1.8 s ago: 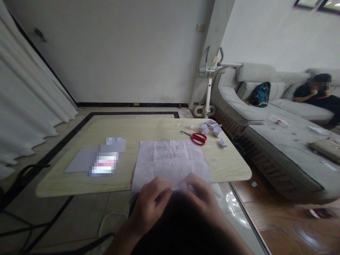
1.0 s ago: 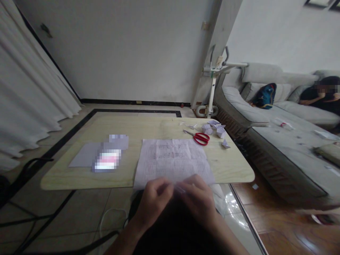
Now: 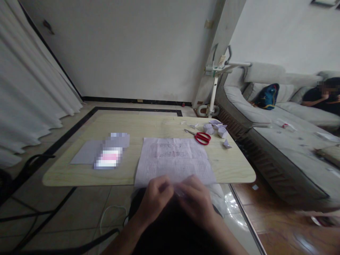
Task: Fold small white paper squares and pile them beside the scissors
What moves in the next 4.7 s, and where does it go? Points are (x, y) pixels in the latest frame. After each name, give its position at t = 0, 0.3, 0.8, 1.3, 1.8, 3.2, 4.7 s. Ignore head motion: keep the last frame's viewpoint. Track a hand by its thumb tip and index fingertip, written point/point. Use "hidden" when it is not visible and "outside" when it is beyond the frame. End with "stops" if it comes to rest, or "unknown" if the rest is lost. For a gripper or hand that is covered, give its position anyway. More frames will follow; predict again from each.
small white paper square: (179, 191) (177, 189) (183, 184) (183, 187) (183, 187) (180, 190) (179, 194)
left hand: (172, 186)/(168, 194) (170, 185)/(167, 194) (178, 185)/(177, 190) (176, 186)/(172, 197) (177, 187)/(174, 194) (175, 188)/(168, 200) (178, 191)/(169, 200)
right hand: (182, 194)/(173, 186) (181, 191)/(173, 187) (183, 184)/(179, 187) (182, 186)/(183, 192) (184, 182)/(183, 191) (179, 189)/(185, 198) (183, 186)/(191, 199)

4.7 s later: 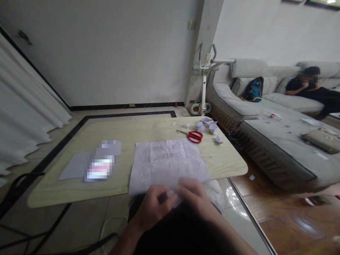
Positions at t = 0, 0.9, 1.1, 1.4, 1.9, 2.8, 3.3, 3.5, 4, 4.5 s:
small white paper square: (174, 196) (174, 199) (177, 204) (174, 198) (173, 196) (173, 195) (175, 193) (174, 194) (175, 191) (181, 194)
left hand: (173, 193)/(165, 203) (170, 191)/(167, 205) (173, 194)/(164, 208) (171, 190)/(165, 204) (169, 190)/(169, 197) (166, 191)/(166, 189) (166, 188)/(166, 187) (164, 189)/(163, 187) (167, 186)/(167, 183) (174, 189)/(173, 198)

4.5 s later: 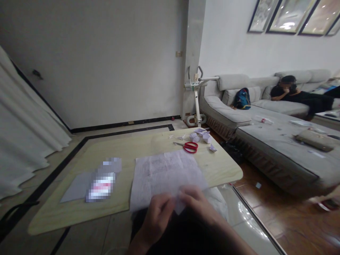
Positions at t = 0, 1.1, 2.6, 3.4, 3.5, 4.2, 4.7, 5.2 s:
small white paper square: (179, 203) (174, 195) (174, 192) (174, 192) (175, 192) (175, 194) (173, 193) (175, 195)
left hand: (173, 199)/(173, 209) (167, 195)/(169, 205) (170, 192)/(171, 190) (169, 189)/(175, 193) (172, 193)/(179, 193) (178, 194)/(178, 191) (176, 193)/(176, 192) (177, 194)/(179, 204)
right hand: (178, 195)/(185, 205) (175, 204)/(169, 194) (175, 194)/(173, 192) (176, 192)/(177, 189) (177, 191)/(176, 188) (178, 190)/(180, 194) (177, 192)/(178, 197) (177, 192)/(180, 198)

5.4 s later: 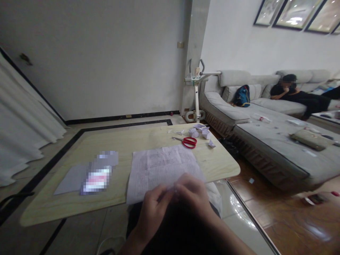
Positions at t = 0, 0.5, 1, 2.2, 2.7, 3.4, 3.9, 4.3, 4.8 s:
left hand: (174, 188)/(176, 198) (174, 188)/(176, 198) (174, 189)/(175, 198) (174, 191)/(176, 197) (174, 191)/(179, 191) (175, 193)/(180, 194) (174, 191)/(177, 200) (176, 192)/(176, 204) (175, 189)/(178, 192)
right hand: (176, 185)/(177, 192) (176, 186)/(180, 193) (177, 185)/(181, 192) (173, 190)/(170, 190) (173, 185)/(172, 190) (174, 187)/(176, 194) (178, 187)/(177, 192) (178, 189)/(178, 195) (176, 187)/(176, 192)

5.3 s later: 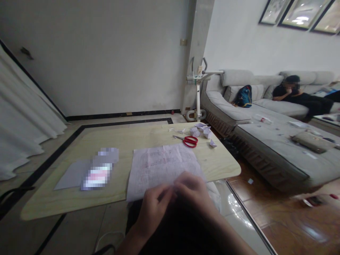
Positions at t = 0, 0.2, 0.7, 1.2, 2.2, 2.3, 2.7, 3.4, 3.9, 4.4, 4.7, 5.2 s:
small white paper square: (174, 188) (175, 187) (176, 187) (177, 186) (173, 197) (173, 201) (173, 201) (171, 195) (170, 191) (171, 188) stops
left hand: (174, 187)/(177, 194) (174, 187)/(177, 196) (174, 188)/(178, 196) (173, 187)/(176, 191) (168, 193)/(165, 210) (167, 193)/(165, 209) (169, 197)/(169, 200) (170, 189)/(167, 209) (164, 183)/(163, 208) (169, 187)/(165, 203) (167, 190)/(164, 207) (168, 188)/(168, 199)
right hand: (175, 184)/(177, 187) (176, 183)/(178, 190) (177, 181)/(180, 188) (179, 179)/(182, 186) (173, 193)/(177, 200) (173, 194)/(179, 203) (173, 194)/(180, 206) (173, 190)/(181, 203) (174, 186)/(177, 196) (174, 186)/(175, 192) (173, 188)/(177, 195) (175, 185)/(177, 194)

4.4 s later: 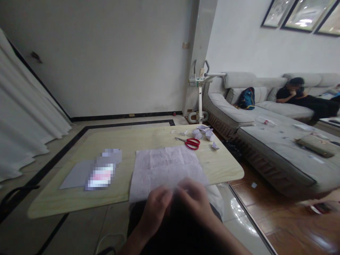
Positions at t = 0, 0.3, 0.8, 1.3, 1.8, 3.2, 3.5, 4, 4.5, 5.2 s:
small white paper square: (174, 190) (173, 192) (174, 190) (176, 186) (176, 187) (182, 188) (182, 190) (178, 190) (176, 185) (178, 187)
left hand: (172, 189)/(168, 205) (170, 192)/(167, 209) (171, 189)/(171, 201) (171, 186)/(174, 201) (174, 189)/(176, 182) (173, 189)/(178, 184) (173, 190)/(180, 189) (177, 186)/(178, 190) (174, 186)/(178, 189) (179, 187)/(180, 194)
right hand: (177, 188)/(178, 194) (176, 190)/(180, 198) (177, 187)/(179, 196) (177, 189)/(175, 180) (179, 187)/(175, 181) (186, 187)/(184, 188) (187, 190)/(183, 191) (185, 191)/(180, 191) (178, 185)/(179, 191) (179, 183)/(183, 190)

